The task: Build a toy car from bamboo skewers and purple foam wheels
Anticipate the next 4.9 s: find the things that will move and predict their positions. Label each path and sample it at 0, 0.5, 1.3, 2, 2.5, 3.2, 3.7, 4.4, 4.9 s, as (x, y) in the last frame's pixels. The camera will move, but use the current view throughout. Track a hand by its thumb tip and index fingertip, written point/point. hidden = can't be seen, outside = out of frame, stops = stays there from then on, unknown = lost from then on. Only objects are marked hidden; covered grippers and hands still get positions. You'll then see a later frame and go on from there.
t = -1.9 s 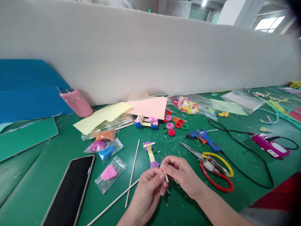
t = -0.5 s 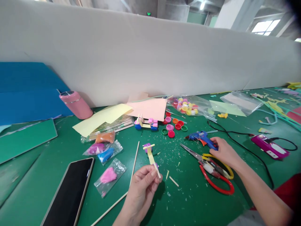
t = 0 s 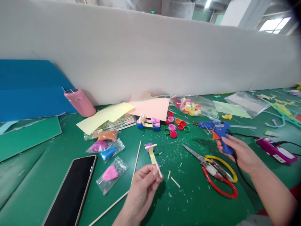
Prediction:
blue hot glue gun: (218, 131) (189, 159) (189, 164) (191, 164) (192, 165) (194, 166) (195, 168) (197, 168) (199, 170)
right hand: (220, 139)/(218, 141) (201, 173)/(201, 180) (200, 185)/(194, 177) (200, 183)/(198, 180) (201, 182)/(201, 186) (202, 185)/(201, 188) (203, 187)/(202, 189) (204, 186)/(202, 185) (206, 189)/(199, 181)

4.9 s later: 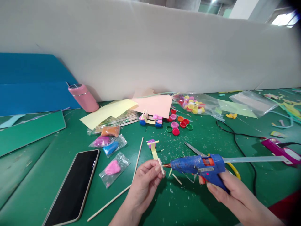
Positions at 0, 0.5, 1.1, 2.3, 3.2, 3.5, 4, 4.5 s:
blue hot glue gun: (203, 166) (201, 165) (203, 168) (206, 172) (218, 138) (215, 138) (212, 142) (212, 142)
right hand: (208, 186)/(201, 178) (209, 184)/(204, 184) (208, 187)/(199, 173) (211, 191)/(205, 187) (219, 151)/(216, 154) (218, 143)/(219, 142) (180, 177)/(177, 176) (179, 177)/(178, 181)

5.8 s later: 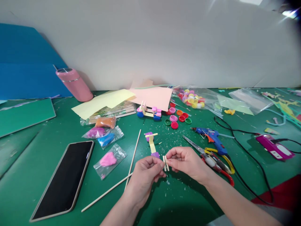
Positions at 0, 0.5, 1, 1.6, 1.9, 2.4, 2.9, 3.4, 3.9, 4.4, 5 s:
short bamboo stick: (164, 164) (165, 164) (165, 163) (164, 163) (164, 163) (165, 163) (165, 166) (167, 176) (169, 159) (166, 161) (166, 161)
short bamboo stick: (167, 163) (167, 163) (167, 163) (167, 163) (167, 163) (168, 164) (169, 167) (172, 178) (172, 161) (168, 164) (169, 163)
left hand: (167, 162)/(164, 167) (167, 163)/(164, 168) (167, 162)/(164, 167) (167, 162)/(165, 168) (168, 162)/(165, 167) (167, 162)/(165, 168) (166, 164)/(164, 168) (169, 175)/(167, 176) (168, 169)/(168, 160) (164, 166)/(168, 165) (165, 166)/(169, 165)
right hand: (165, 162)/(166, 161) (165, 161)/(166, 161) (164, 161)/(165, 161) (166, 163)/(167, 167) (165, 164)/(167, 168) (170, 159)/(170, 161) (184, 145)/(183, 137) (171, 178)/(162, 174) (171, 161)/(168, 157) (170, 163)/(167, 159) (170, 164)/(167, 159)

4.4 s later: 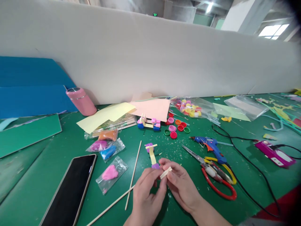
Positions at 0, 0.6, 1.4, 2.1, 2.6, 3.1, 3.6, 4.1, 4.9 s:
right hand: (169, 174)/(166, 170) (169, 175)/(166, 170) (170, 176)/(167, 171) (171, 177)/(166, 167) (171, 176)/(168, 170) (171, 177)/(168, 171) (169, 177)/(168, 173) (193, 150)/(192, 148) (169, 170)/(165, 173)

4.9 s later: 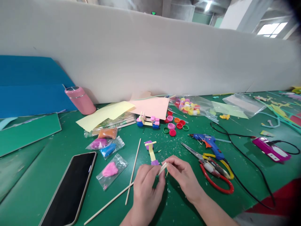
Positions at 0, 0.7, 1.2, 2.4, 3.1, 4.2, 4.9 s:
short bamboo stick: (162, 168) (163, 169) (163, 169) (157, 164) (151, 152) (152, 161) (158, 171)
short bamboo stick: (163, 169) (163, 170) (164, 170) (159, 163) (152, 150) (153, 160) (159, 171)
long bamboo skewer: (111, 200) (111, 200) (111, 200) (111, 200) (113, 203) (116, 184) (116, 184)
left hand: (161, 172)/(164, 169) (163, 173)/(167, 171) (163, 173)/(166, 169) (163, 167)/(164, 170) (153, 152)/(154, 155) (154, 162)/(156, 162) (157, 168)/(159, 170)
right hand: (167, 165)/(164, 169) (167, 164)/(168, 173) (167, 162)/(164, 167) (158, 177)/(161, 180) (165, 165)/(168, 165) (185, 161)/(185, 177) (222, 151)/(225, 145)

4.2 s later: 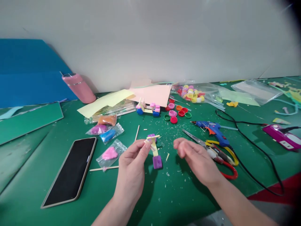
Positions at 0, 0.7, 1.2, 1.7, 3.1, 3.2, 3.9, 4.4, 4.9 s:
blue hot glue gun: (212, 129) (212, 129) (211, 127) (215, 113) (180, 142) (180, 142) (186, 144) (180, 142) (182, 142)
short bamboo stick: (147, 143) (155, 155) (158, 158) (169, 168) (176, 180) stops
short bamboo stick: (149, 142) (156, 155) (160, 158) (170, 169) (177, 180) stops
left hand: (150, 144)/(151, 144) (154, 152)/(157, 153) (159, 164)/(165, 161) (166, 171)/(171, 169) (174, 174)/(178, 173) stops
right hand: (183, 144)/(183, 159) (226, 138)/(230, 132) (218, 136)/(220, 135) (222, 127)/(220, 126) (195, 156)/(190, 148) (194, 157)/(189, 149) (200, 159)/(195, 152) (195, 158)/(190, 153) (196, 158)/(189, 149)

